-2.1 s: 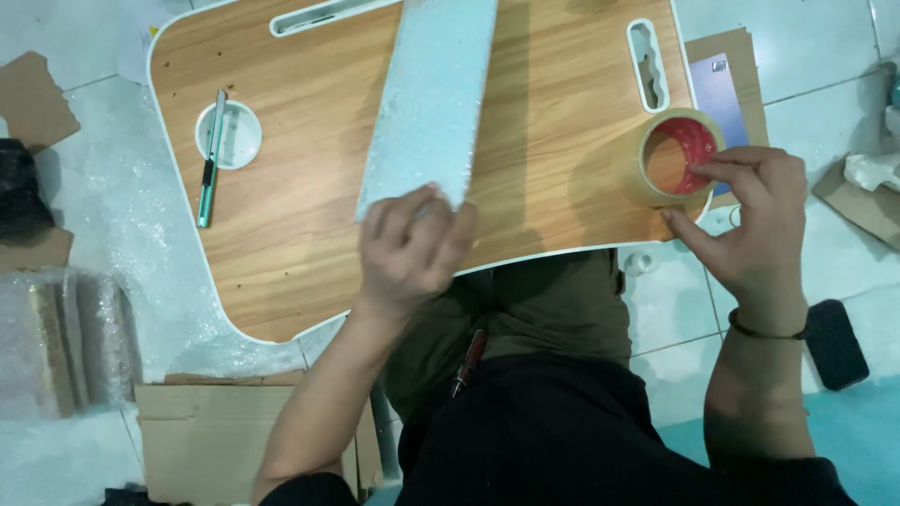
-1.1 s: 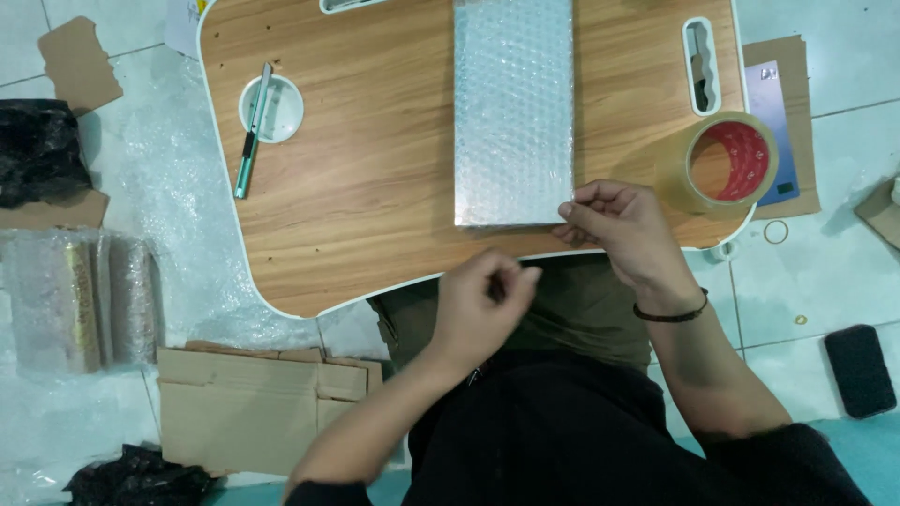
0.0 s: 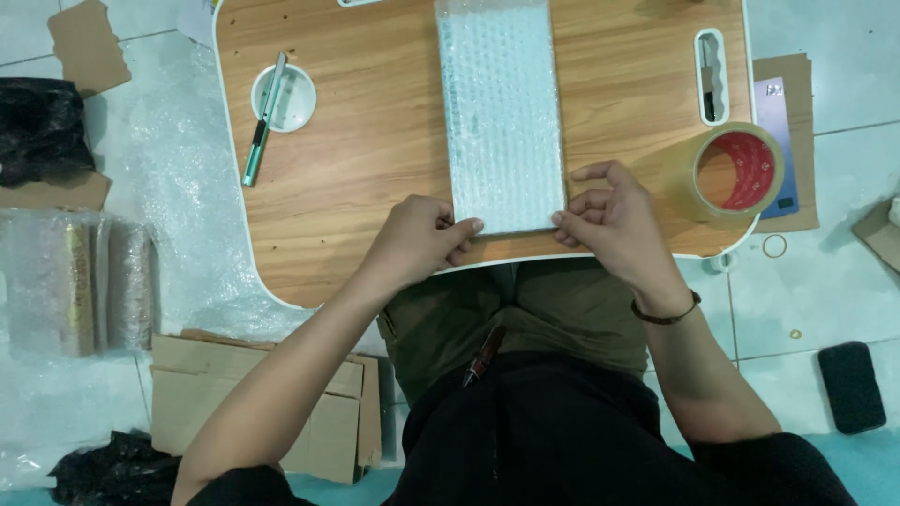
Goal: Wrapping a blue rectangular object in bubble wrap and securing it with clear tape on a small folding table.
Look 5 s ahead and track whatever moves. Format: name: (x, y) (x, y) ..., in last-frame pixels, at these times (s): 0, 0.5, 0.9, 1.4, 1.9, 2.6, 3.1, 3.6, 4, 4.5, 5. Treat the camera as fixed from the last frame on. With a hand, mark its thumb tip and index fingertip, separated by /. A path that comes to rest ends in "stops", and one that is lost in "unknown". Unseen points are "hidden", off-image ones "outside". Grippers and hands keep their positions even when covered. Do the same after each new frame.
roll of clear tape with red core: (728, 173) (728, 173) (728, 173) (729, 165) (619, 202) (580, 190) (584, 196) (571, 205) (598, 240) (592, 244) (590, 247)
left hand: (474, 224)/(465, 242) (476, 225)/(443, 237) (488, 233)/(492, 210) (496, 246)/(489, 202) (611, 294)/(565, 147) (592, 237)/(576, 202) (598, 251)/(553, 195) (581, 254)/(546, 208) (596, 297)/(581, 251) (588, 303)/(582, 252) (587, 307)/(584, 260)
right hand: (557, 219)/(570, 183) (554, 222)/(556, 207) (558, 228)/(556, 212) (680, 211)/(737, 170) (632, 267)/(639, 244) (577, 243)/(592, 234) (563, 244)/(578, 235) (553, 252)/(565, 242) (616, 215)/(606, 186) (612, 221)/(600, 200) (607, 222)/(597, 201)

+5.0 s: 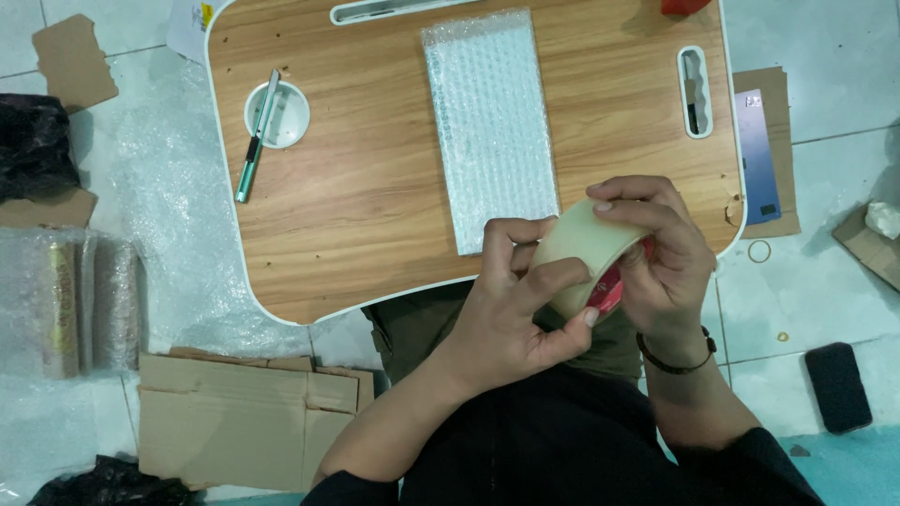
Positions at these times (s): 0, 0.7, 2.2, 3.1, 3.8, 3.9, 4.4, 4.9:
roll of clear tape with red core: (592, 256) (588, 257) (586, 256) (585, 258) (586, 260) (587, 263) (606, 259) (616, 271)
left hand: (590, 315)/(588, 269) (589, 315)/(578, 272) (588, 314)/(584, 266) (595, 319)/(583, 268) (601, 328)/(575, 264) (604, 335)/(580, 265) (610, 327)/(591, 260) (622, 336)/(576, 283)
right hand: (608, 232)/(598, 211) (605, 232)/(593, 213) (602, 234)/(590, 211) (603, 231)/(593, 215) (606, 230)/(597, 219) (609, 230)/(598, 220) (633, 223)/(627, 222) (630, 241)/(637, 232)

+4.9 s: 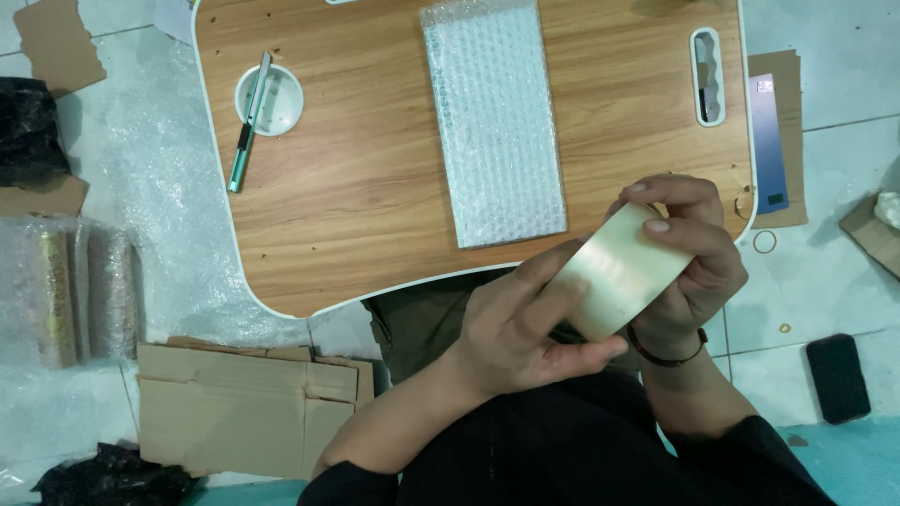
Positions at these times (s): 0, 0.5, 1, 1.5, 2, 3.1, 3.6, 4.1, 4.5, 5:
roll of clear tape with red core: (623, 271) (632, 276) (628, 277) (627, 277) (617, 261) (604, 262) (597, 259) (597, 261) stops
left hand: (627, 338)/(582, 285) (634, 349)/(583, 279) (624, 329)/(573, 271) (625, 331)/(579, 263) (621, 319)/(579, 275) (610, 325)/(594, 283) (603, 323)/(596, 278) (603, 324)/(592, 275) (607, 326)/(591, 272) (612, 335)/(591, 282)
right hand: (637, 239)/(645, 231) (646, 249)/(656, 231) (647, 247)/(652, 235) (650, 254)/(649, 238) (634, 221)/(639, 215) (626, 223)/(626, 222) (618, 224)/(616, 219) (620, 223)/(614, 220) (620, 224)/(614, 219) (613, 230)/(611, 224)

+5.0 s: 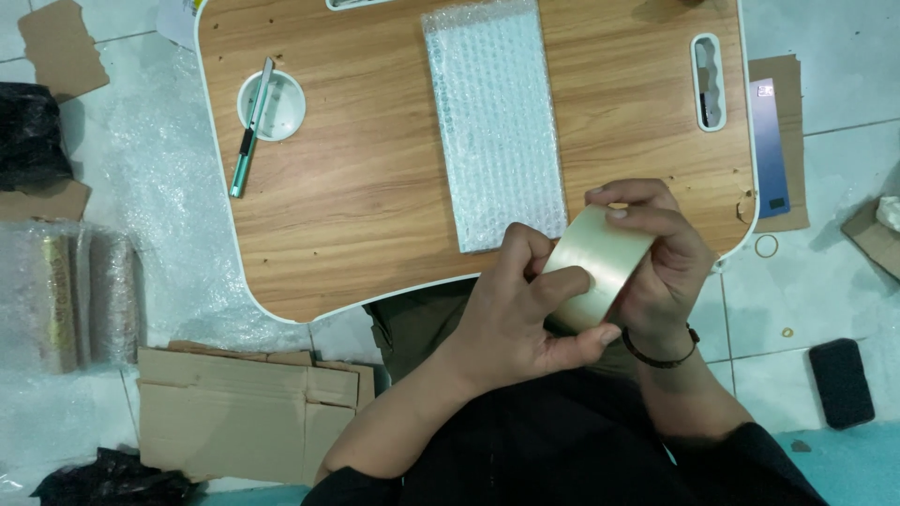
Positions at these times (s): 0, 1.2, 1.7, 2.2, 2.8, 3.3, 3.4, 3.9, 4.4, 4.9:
roll of clear tape with red core: (596, 268) (593, 278) (591, 282) (590, 286) (590, 288) (590, 289) (590, 289) (611, 290) (612, 299) (606, 298)
left hand: (612, 335)/(590, 283) (612, 348)/(572, 291) (614, 346)/(574, 287) (612, 348)/(571, 278) (613, 351)/(553, 274) (614, 353)/(558, 279) (616, 349)/(559, 280) (622, 361)/(577, 272) (624, 362)/(563, 292) (623, 363)/(554, 295)
right hand: (612, 230)/(610, 225) (606, 235)/(601, 230) (597, 244)/(602, 239) (590, 253)/(599, 243) (595, 253)/(602, 243) (593, 259)/(602, 246) (594, 256)/(604, 244) (628, 262)/(622, 258) (630, 273)/(623, 265) (621, 265)/(622, 265)

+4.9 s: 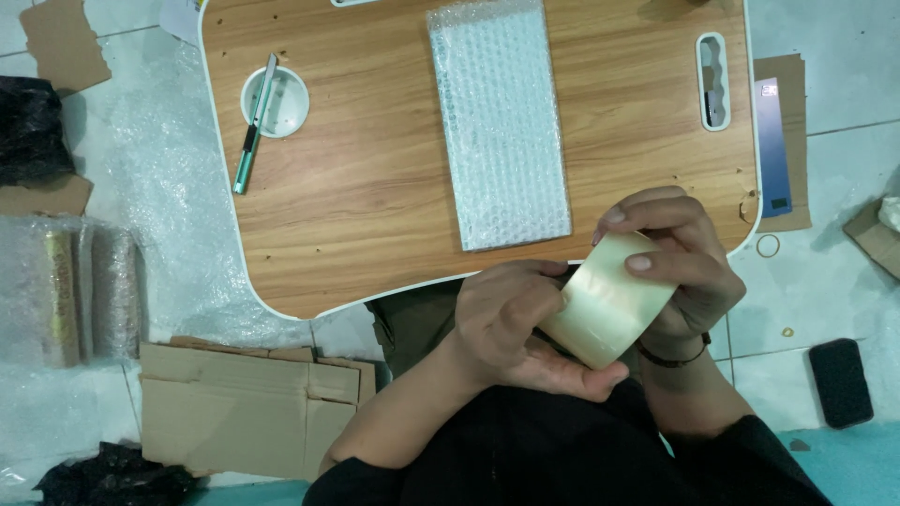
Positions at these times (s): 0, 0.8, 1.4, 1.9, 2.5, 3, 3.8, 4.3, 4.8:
roll of clear tape with red core: (609, 299) (613, 294) (617, 289) (616, 286) (613, 282) (621, 280) (621, 270) (618, 277) (608, 274)
left hand: (626, 365)/(557, 297) (621, 354)/(559, 291) (621, 343)/(560, 282) (617, 338)/(561, 278) (612, 331)/(560, 281) (565, 289)/(559, 264) (554, 295)/(547, 287) (558, 286)/(556, 279) (550, 274)/(546, 271)
right hand: (625, 267)/(625, 266) (639, 270)/(633, 263) (634, 261)/(637, 258) (627, 259)/(636, 256) (631, 255)/(633, 251) (635, 251)/(642, 248) (630, 231)/(642, 242) (621, 245)/(635, 248) (606, 247)/(611, 250)

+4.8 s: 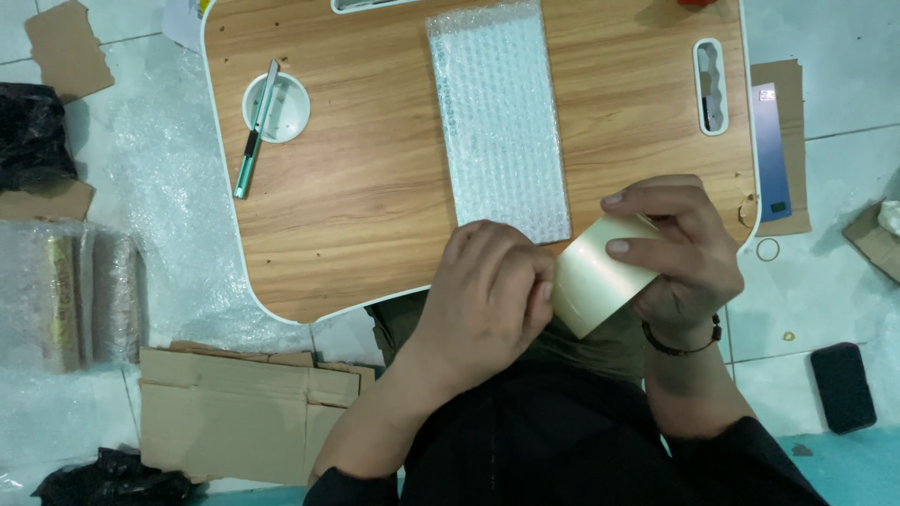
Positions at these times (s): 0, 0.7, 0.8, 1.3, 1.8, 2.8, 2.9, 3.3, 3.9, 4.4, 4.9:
roll of clear tape with red core: (607, 274) (605, 269) (605, 262) (597, 256) (588, 247) (565, 291) (567, 292) (573, 282) (583, 260) (573, 263) (568, 264)
left hand: (549, 275)/(546, 271) (557, 267)/(549, 265) (558, 278)/(550, 277) (559, 273)/(553, 269) (561, 263)/(553, 227) (567, 298)/(531, 225) (549, 294)/(549, 234) (552, 287)/(557, 276) (572, 323)/(541, 279) (563, 281)/(556, 272) (575, 295)/(557, 244)
right hand: (605, 247)/(611, 250) (610, 231)/(618, 242) (622, 216)/(624, 230) (609, 207)/(600, 209) (620, 207)/(585, 191) (598, 240)/(564, 225) (599, 242)/(564, 227) (587, 237)/(569, 225) (609, 211)/(585, 200) (598, 215)/(572, 208) (606, 219)/(574, 205)

